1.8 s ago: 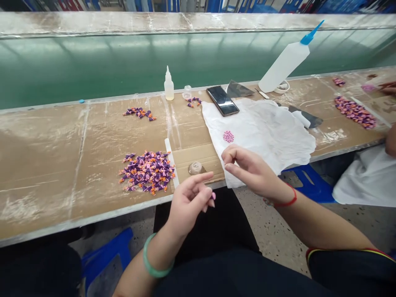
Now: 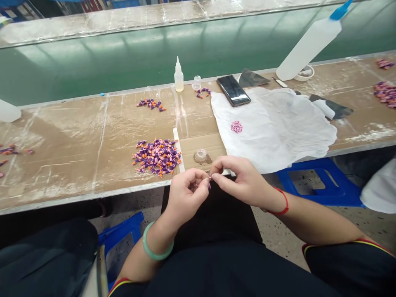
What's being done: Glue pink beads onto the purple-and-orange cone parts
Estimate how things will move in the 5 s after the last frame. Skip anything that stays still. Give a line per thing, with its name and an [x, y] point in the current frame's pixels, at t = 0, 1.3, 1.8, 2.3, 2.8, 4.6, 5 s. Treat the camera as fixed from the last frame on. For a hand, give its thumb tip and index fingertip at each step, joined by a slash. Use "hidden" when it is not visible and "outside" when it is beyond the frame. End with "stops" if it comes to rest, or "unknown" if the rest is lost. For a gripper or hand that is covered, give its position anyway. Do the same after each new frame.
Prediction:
purple-and-orange cone part: [209, 185] [192, 180] [193, 175] [200, 178] [197, 178] hidden hidden
left hand: [210, 181]/[208, 187] [197, 182]/[191, 183] [196, 183]/[188, 180] [202, 184]/[199, 183] [202, 184]/[196, 183] [148, 112]/[149, 109] [150, 113]/[150, 106]
right hand: [215, 175]/[217, 180] [204, 153]/[210, 156] [195, 171]/[206, 174] [208, 175]/[211, 182] [206, 175]/[208, 185] unknown

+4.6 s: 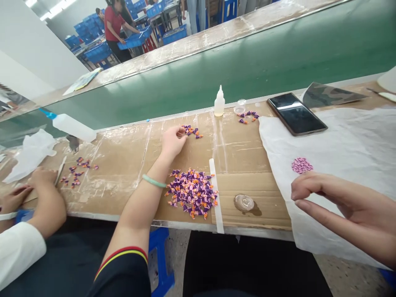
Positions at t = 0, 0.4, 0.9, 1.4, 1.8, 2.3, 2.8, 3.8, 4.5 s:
purple-and-orange cone part: hidden [183, 129] [185, 156] [191, 212] [212, 233] [218, 236] [280, 239] [285, 261] [257, 243]
left hand: [185, 137]/[186, 134] [186, 137]/[187, 131] [188, 162]/[187, 158] [190, 202]/[186, 203] [208, 231]/[206, 231] [217, 235]/[218, 236] [289, 239]/[278, 246] [302, 260]/[277, 256] [271, 248]/[268, 258]

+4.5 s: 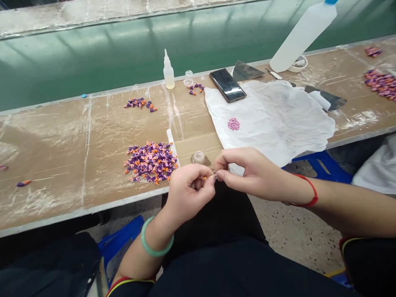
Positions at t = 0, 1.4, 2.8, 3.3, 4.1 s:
purple-and-orange cone part: [204, 178] [192, 176] [213, 192] [217, 199] [224, 215]
left hand: [212, 176]/[211, 185] [194, 179]/[193, 179] [221, 200]/[210, 190] [226, 213]/[212, 195] [243, 244]/[213, 203]
right hand: [220, 173]/[224, 179] [203, 154]/[208, 157] [227, 198]/[241, 199] [231, 200]/[239, 210] [257, 221]/[259, 236]

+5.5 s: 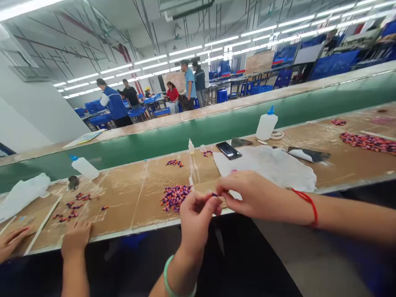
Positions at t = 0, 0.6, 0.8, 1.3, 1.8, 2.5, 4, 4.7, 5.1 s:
purple-and-orange cone part: [214, 196] [210, 193] [213, 194] [216, 191] [219, 190] [224, 191] [223, 191] [227, 187] [231, 185]
left hand: [218, 198]/[212, 202] [216, 194]/[208, 203] [214, 194]/[207, 202] [220, 189]/[210, 198] [225, 191]/[213, 200] [229, 195]/[223, 199] [228, 192]/[216, 200] [228, 182]/[219, 196] [232, 187]/[229, 194]
right hand: [225, 194]/[224, 200] [215, 190]/[219, 199] [216, 188]/[217, 198] [226, 182]/[223, 188] [227, 188]/[227, 195] [231, 188]/[234, 195] [234, 184]/[236, 194] [233, 184]/[236, 193] [237, 184]/[238, 192]

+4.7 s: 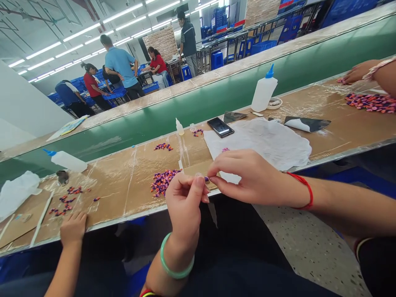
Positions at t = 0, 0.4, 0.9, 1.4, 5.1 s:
left hand: [204, 176]/[197, 189] [212, 177]/[209, 186] [213, 178]/[207, 188] [207, 176]/[198, 191] [155, 196]/[160, 199]
right hand: [213, 175]/[216, 185] [218, 174]/[219, 182] [220, 170]/[224, 182] [215, 178]/[219, 188] unknown

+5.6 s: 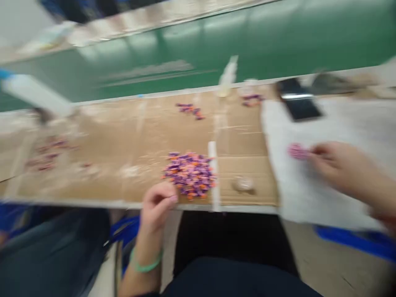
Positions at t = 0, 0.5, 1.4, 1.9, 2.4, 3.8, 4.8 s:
purple-and-orange cone part: [173, 198] [232, 212] [287, 223] hidden hidden [224, 203] [257, 227]
left hand: [177, 199]/[173, 201] [229, 215]/[226, 214] [312, 235]/[310, 208] [311, 253]/[302, 214] [263, 225]/[262, 226] [230, 208]/[222, 203] [263, 235]/[253, 228]
right hand: [275, 155]/[267, 152] [336, 159]/[334, 166] unknown

